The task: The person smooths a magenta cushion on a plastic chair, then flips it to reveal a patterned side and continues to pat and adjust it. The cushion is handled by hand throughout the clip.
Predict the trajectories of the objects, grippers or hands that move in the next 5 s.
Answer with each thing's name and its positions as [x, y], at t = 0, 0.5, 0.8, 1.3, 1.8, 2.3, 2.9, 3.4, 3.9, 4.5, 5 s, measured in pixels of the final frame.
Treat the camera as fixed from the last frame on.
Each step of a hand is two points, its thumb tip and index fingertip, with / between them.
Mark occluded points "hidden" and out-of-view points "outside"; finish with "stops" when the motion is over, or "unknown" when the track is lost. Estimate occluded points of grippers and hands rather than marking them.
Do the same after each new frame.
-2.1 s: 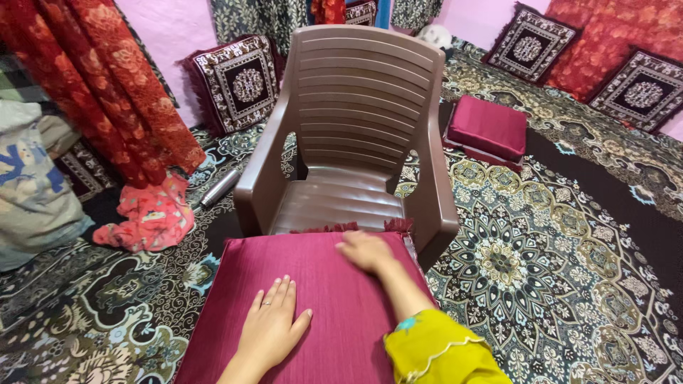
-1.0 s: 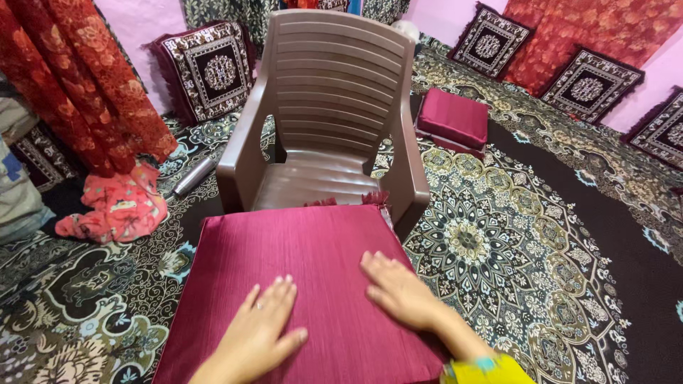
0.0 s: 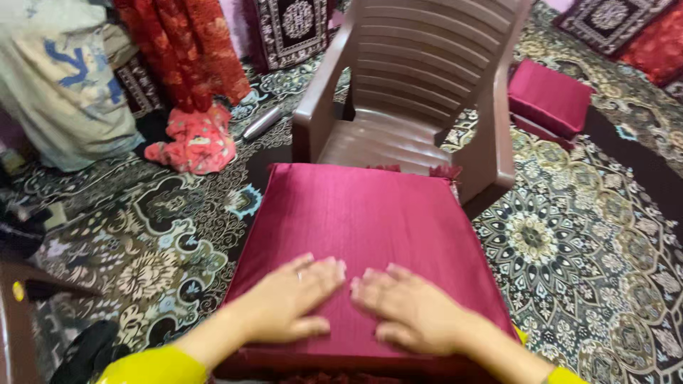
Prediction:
magenta fringed cushion with patterned side: [363, 256] [358, 237] [355, 230] [346, 226] [328, 232] [333, 220] [324, 226] [330, 236] [328, 234] [331, 244] [344, 244]
left hand: [325, 327]/[339, 274] [277, 319]/[250, 272] [244, 321]/[219, 288] [264, 321]/[237, 297] [273, 268]/[244, 247] [292, 272]/[268, 254] [289, 262]/[269, 252] [263, 256]/[268, 255] [246, 252]/[264, 250] [249, 256]/[241, 231] [318, 280]/[298, 232]
right hand: [377, 333]/[357, 289] [324, 307]/[296, 272] [284, 328]/[254, 301] [264, 290]/[252, 274] [278, 185]/[263, 167] [288, 186]/[284, 169] [271, 187]/[260, 171] [272, 206]/[272, 175] [286, 295]/[261, 262] [314, 242]/[298, 207] [372, 259]/[365, 221]

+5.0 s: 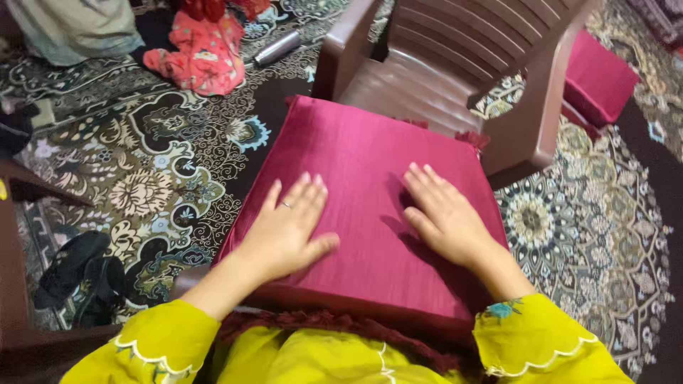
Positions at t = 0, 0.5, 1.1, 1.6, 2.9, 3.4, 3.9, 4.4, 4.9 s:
magenta fringed cushion with patterned side: [368, 208] [385, 218] [385, 224] [381, 211] [378, 209] [377, 212] [370, 212] stops
left hand: [335, 241]/[320, 187] [380, 288]/[395, 237] [356, 253]/[354, 200] [375, 214]/[362, 169] [378, 196]/[367, 160] [374, 193]/[365, 160] [374, 190]/[363, 159] [316, 182]/[313, 154] [362, 201]/[353, 165]
right hand: [396, 229]/[394, 188] [426, 274]/[438, 229] [443, 265]/[460, 234] [444, 201]/[457, 179] [388, 175]/[397, 150] [401, 164]/[410, 150] [456, 164]/[469, 157] [457, 178]/[464, 174] [420, 185]/[427, 169]

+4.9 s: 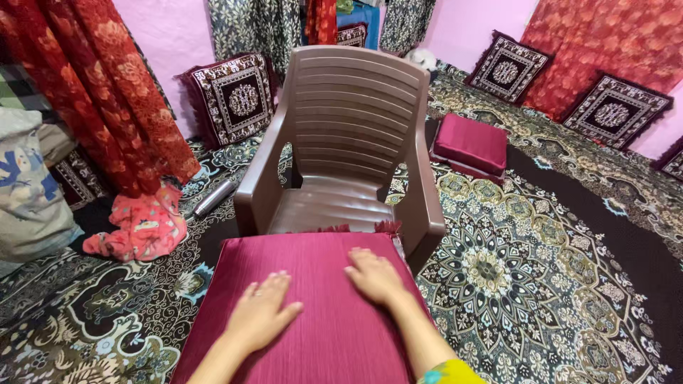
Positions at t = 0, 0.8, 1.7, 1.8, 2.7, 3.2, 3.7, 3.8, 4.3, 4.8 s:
left hand: [297, 307]/[283, 274] [259, 331]/[239, 293] [309, 308]/[304, 272] [312, 297]/[308, 266] [283, 266]/[275, 248] [275, 280]/[268, 259] [310, 309]/[300, 284] [300, 300]/[290, 276] stops
right hand: [348, 271]/[353, 253] [390, 296]/[398, 273] [347, 302]/[348, 274] [349, 288]/[354, 262] [371, 254]/[383, 245] [343, 262]/[352, 246] [322, 281]/[328, 262] [347, 273]/[351, 258] [332, 281]/[337, 259] [327, 286]/[332, 261]

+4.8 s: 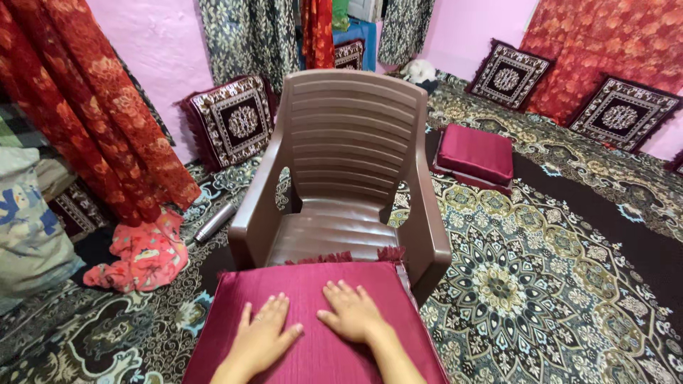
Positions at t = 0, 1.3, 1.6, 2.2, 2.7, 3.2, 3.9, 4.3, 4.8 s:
magenta fringed cushion with patterned side: [315, 341] [311, 350] [314, 338] [317, 315] [312, 329] [317, 341] [315, 348] [311, 339] [313, 336]
left hand: [297, 330]/[280, 301] [287, 324]/[273, 294] [294, 307]/[277, 281] [314, 286]/[305, 268] [298, 296]/[288, 275] [296, 297]/[284, 277] [312, 312]/[301, 286] [305, 296]/[292, 275] [302, 290]/[289, 271]
right hand: [320, 315]/[327, 287] [341, 297]/[347, 275] [342, 289]/[350, 277] [373, 265]/[382, 258] [376, 274]/[382, 266] [355, 284]/[361, 268] [335, 301]/[335, 280] [376, 252]/[387, 232] [375, 267]/[385, 249]

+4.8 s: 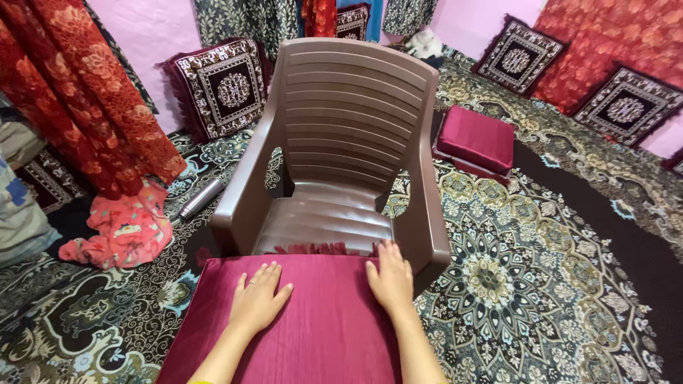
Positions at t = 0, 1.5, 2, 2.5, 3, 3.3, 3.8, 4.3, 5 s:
magenta fringed cushion with patterned side: [299, 336] [296, 378] [300, 381] [302, 365] [301, 349] [303, 353] [297, 355] [294, 359] [293, 360]
left hand: [290, 287]/[276, 265] outside/[269, 345] outside/[264, 366] [279, 327]/[268, 289] [281, 319]/[272, 285] [278, 319]/[269, 287] [278, 323]/[266, 291] outside/[236, 344] outside
right hand: [368, 265]/[380, 245] [361, 365]/[356, 327] outside/[354, 359] [353, 290]/[357, 263] [401, 229]/[411, 210] [386, 243]/[391, 235] [349, 253]/[362, 240] [234, 276]/[231, 263] [190, 334]/[183, 320]

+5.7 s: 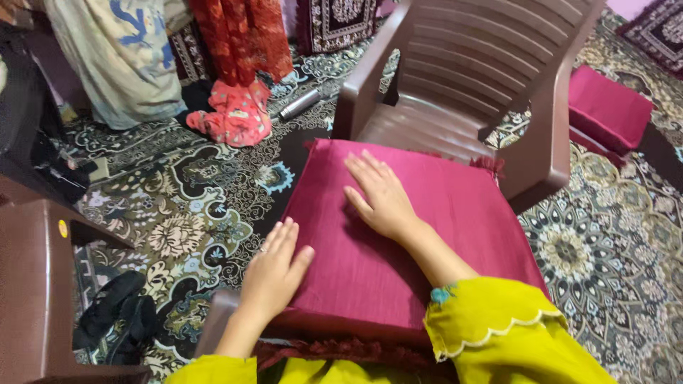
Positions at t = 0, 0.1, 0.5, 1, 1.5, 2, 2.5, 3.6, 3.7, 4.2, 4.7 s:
magenta fringed cushion with patterned side: [403, 233] [397, 238] [402, 250] [391, 263] [404, 269] [402, 265] [431, 180] [423, 108] [428, 108] [435, 102] [434, 100]
left hand: [308, 252]/[292, 225] [293, 246]/[289, 227] [239, 224]/[278, 211] [292, 268]/[286, 237] [338, 315]/[332, 262] [327, 369]/[311, 350] [366, 157]/[345, 159] [407, 10]/[376, 13] [410, 11]/[379, 15] [413, 14]/[389, 22] [411, 16]/[389, 22]
right hand: [342, 198]/[343, 167] [328, 228]/[327, 194] [283, 291]/[273, 245] [475, 286]/[489, 251] [419, 354]/[426, 279] outside/[469, 381] [544, 177]/[551, 176] [540, 64]/[536, 47] [559, 20]/[552, 11] [504, 17]/[493, 24] outside

